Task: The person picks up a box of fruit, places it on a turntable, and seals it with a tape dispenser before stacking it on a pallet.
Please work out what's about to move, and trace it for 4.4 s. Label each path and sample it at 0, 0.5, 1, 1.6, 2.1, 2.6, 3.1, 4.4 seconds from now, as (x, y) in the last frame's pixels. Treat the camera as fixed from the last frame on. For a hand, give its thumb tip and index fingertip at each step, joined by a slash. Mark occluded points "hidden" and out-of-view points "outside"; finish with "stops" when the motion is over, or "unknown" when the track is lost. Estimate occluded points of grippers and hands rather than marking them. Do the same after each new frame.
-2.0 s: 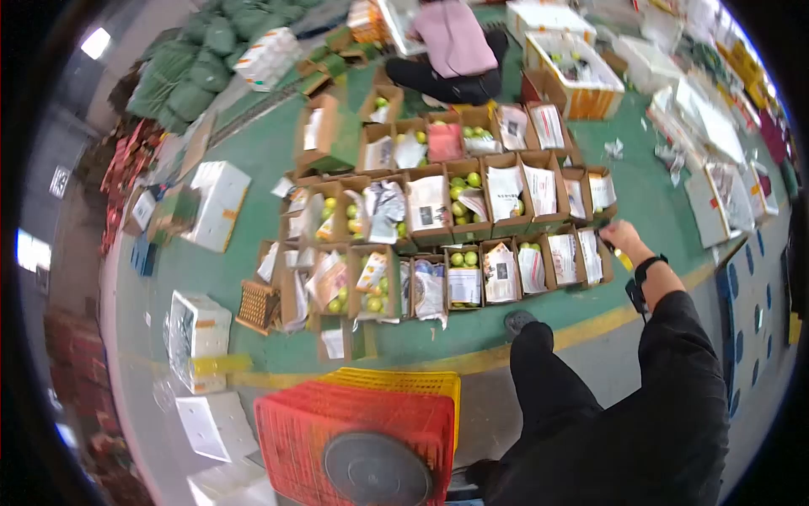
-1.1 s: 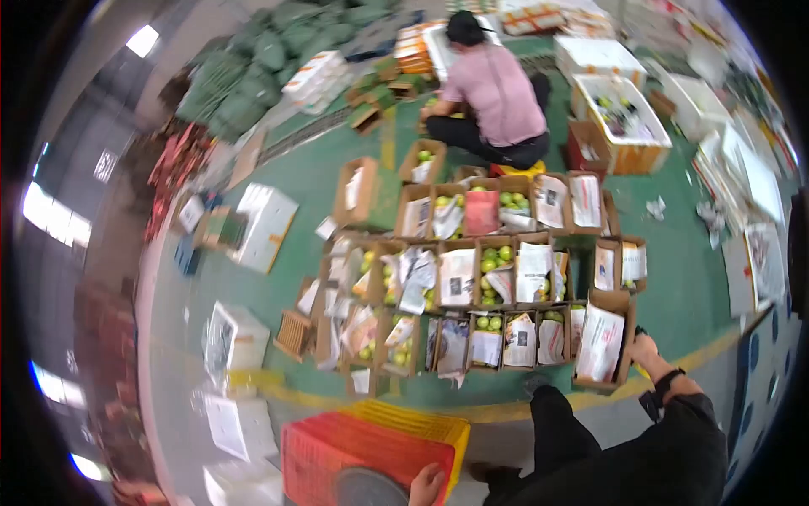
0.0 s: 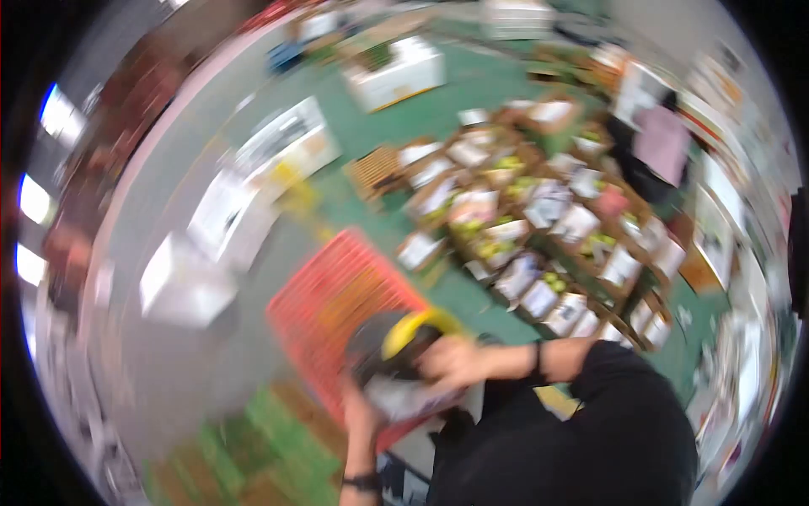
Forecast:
black tape dispenser with yellow roll: (407, 344) (337, 319) (367, 333) (365, 346) (303, 402) (395, 389) (491, 344) (490, 390)
green cardboard fruit box: (407, 395) (385, 393) (395, 390) (397, 384) (391, 384) (392, 381) (406, 385) (383, 382)
left hand: (377, 392)/(363, 370) (433, 394)/(405, 375) (353, 402)/(331, 390) (390, 406)/(368, 388) (404, 414)/(385, 394) (404, 415)/(388, 397) (349, 376)/(355, 371) (370, 396)/(367, 404)
right hand: (432, 388)/(426, 379) (377, 359)/(377, 352) (394, 371)/(385, 366) (388, 375)/(372, 373) (281, 403)/(282, 392) (415, 394)/(405, 374) (520, 345)/(504, 339) (480, 380)/(469, 380)

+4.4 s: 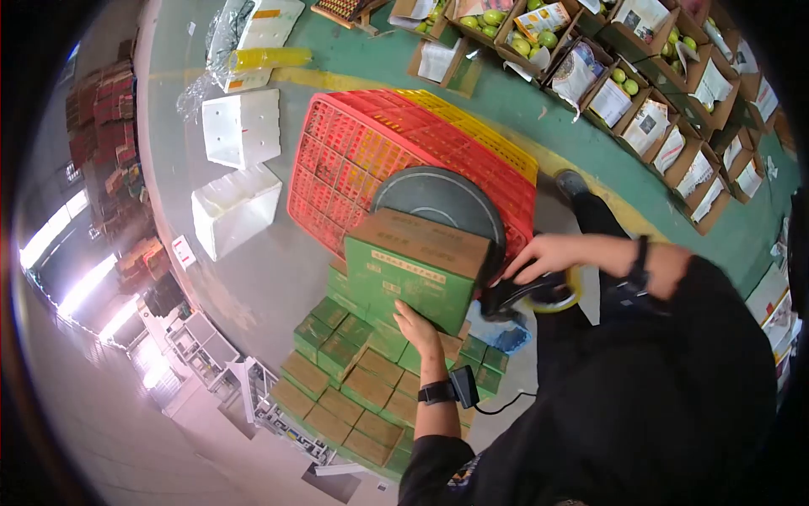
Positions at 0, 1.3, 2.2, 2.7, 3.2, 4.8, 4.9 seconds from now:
black tape dispenser with yellow roll: (533, 292) (554, 268) (408, 234) (332, 327) (316, 353) (738, 118) (733, 119)
green cardboard fruit box: (415, 268) (394, 295) (414, 275) (427, 257) (276, 417) hidden hidden
left hand: (394, 305)/(400, 301) (334, 297)/(330, 298) (356, 356)/(362, 342) (363, 370)/(375, 349) (296, 426)/(297, 415) (459, 270)/(452, 267) (504, 262)/(485, 258)
right hand: (519, 280)/(507, 273) (548, 240)/(525, 238) (429, 270)/(423, 247) (356, 345)/(353, 333) (325, 373)/(304, 355) (718, 104)/(723, 112) (718, 110)/(719, 113)

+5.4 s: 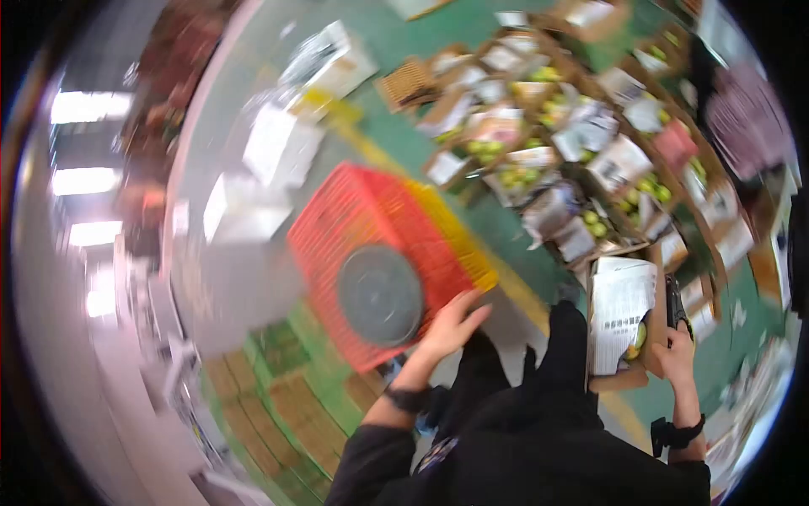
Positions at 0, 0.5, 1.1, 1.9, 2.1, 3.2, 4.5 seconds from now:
black tape dispenser with yellow roll: (676, 307) (407, 294) (422, 376) (380, 345) (354, 308) (429, 323) (617, 376)
green cardboard fruit box: (624, 316) (441, 362) (442, 403) (429, 402) (438, 400) (451, 387) (483, 372)
left hand: (486, 312)/(479, 292) (382, 366)/(385, 358) (481, 426)/(415, 373) (503, 421)/(439, 362) (507, 393)/(440, 358) (473, 425)/(445, 393) (423, 351)/(401, 338)
right hand: (657, 343)/(660, 327) (464, 321)/(443, 319) (446, 410)/(436, 418) (401, 391)/(380, 379) (416, 368)/(386, 374) (464, 370)/(441, 369) (655, 392)/(638, 373)

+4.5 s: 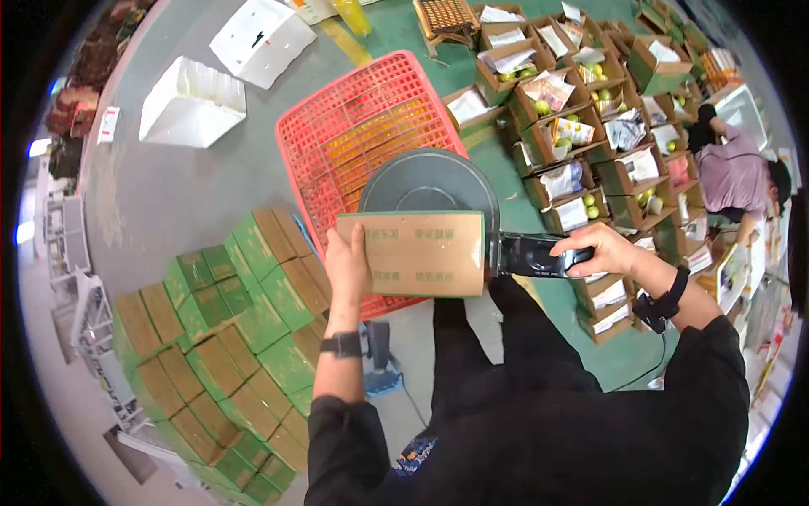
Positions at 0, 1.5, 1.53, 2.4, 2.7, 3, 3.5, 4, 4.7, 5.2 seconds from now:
black tape dispenser with yellow roll: (537, 256) (531, 286) (551, 275) (502, 167) (560, 236) (474, 310) (431, 204) (300, 341) (405, 361) (579, 342)
green cardboard fruit box: (411, 254) (415, 222) (409, 224) (467, 206) (443, 226) (413, 233) (368, 287) (355, 365) (337, 334) hidden
left hand: (357, 227)/(334, 218) (382, 236)/(384, 238) (377, 239)/(381, 238) (430, 282)/(474, 259) (418, 233)/(397, 177) (365, 236)/(363, 245) (305, 337)/(323, 323) (344, 404)/(353, 387) (335, 353)/(343, 350) (381, 356)/(383, 356)
right hand: (573, 274)/(556, 253) (538, 282)/(519, 270) (549, 271)/(531, 256) (522, 133)/(509, 141) (576, 211)/(554, 210) (475, 284)/(457, 282) (424, 249)/(423, 228) (322, 361)/(307, 355) (408, 384)/(403, 376) (570, 351)/(571, 345)

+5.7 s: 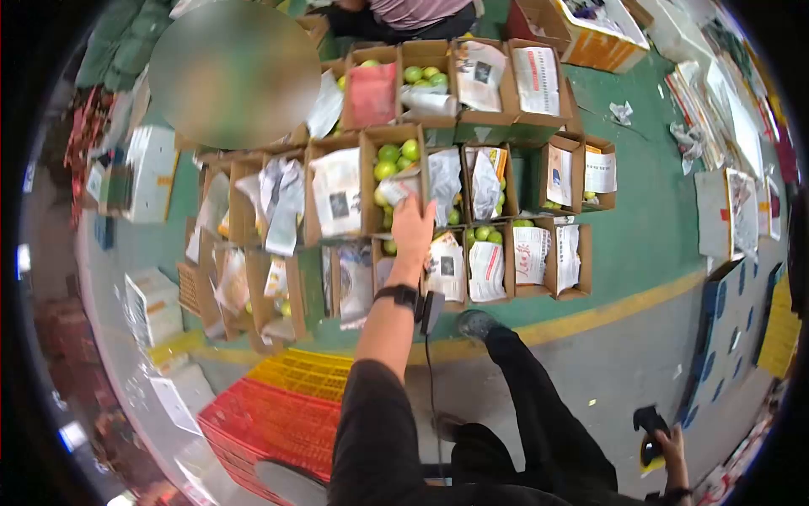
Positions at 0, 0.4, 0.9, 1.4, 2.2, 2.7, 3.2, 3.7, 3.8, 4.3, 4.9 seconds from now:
black tape dispenser with yellow roll: (651, 436) (646, 423) outside outside outside outside outside outside outside outside outside
green cardboard fruit box: (396, 177) (423, 239) outside outside outside outside outside (313, 504) stops
left hand: (430, 203)/(416, 200) (433, 259)/(420, 260) outside outside outside outside outside outside outside outside outside
right hand: (657, 433)/(665, 424) (666, 424)/(654, 424) outside outside outside outside outside outside outside outside outside

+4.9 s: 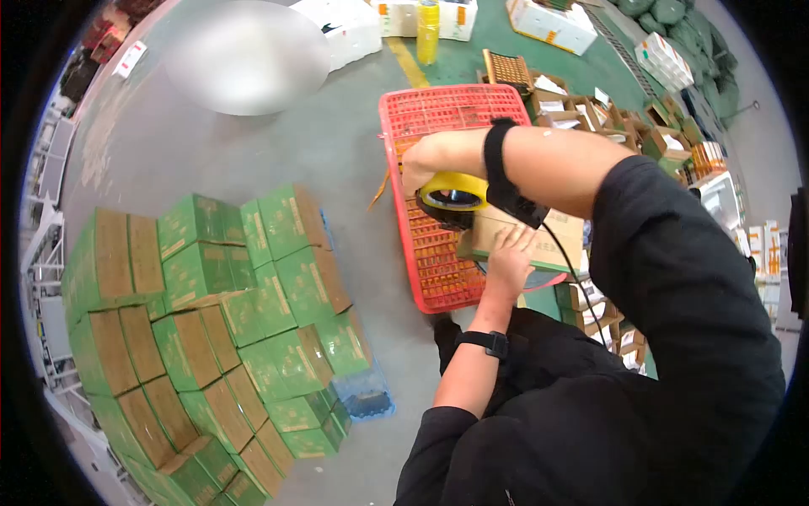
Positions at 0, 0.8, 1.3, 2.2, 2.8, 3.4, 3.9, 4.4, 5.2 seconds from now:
black tape dispenser with yellow roll: (451, 200) (607, 255) (604, 229) (587, 293) (607, 175) (619, 233) (592, 278) (613, 264) (320, 316)
green cardboard fruit box: (525, 237) (536, 229) (486, 243) (532, 219) (491, 225) (600, 211) (524, 218) (480, 246) (337, 373)
left hand: (531, 270)/(537, 239) (515, 183)/(505, 196) (461, 253)/(462, 269) (540, 224)/(518, 244) (505, 254)/(501, 263) (601, 238)/(611, 238) (527, 201)/(486, 217) (436, 274)/(411, 271) (344, 410)/(355, 399)
right hand: (420, 199)/(422, 191) (626, 274)/(619, 258) (608, 208)/(595, 212) (588, 283)/(574, 280) (605, 197)/(607, 173) (626, 214)/(610, 211) (595, 260)/(580, 256) (611, 259)/(599, 251) (338, 341)/(331, 330)

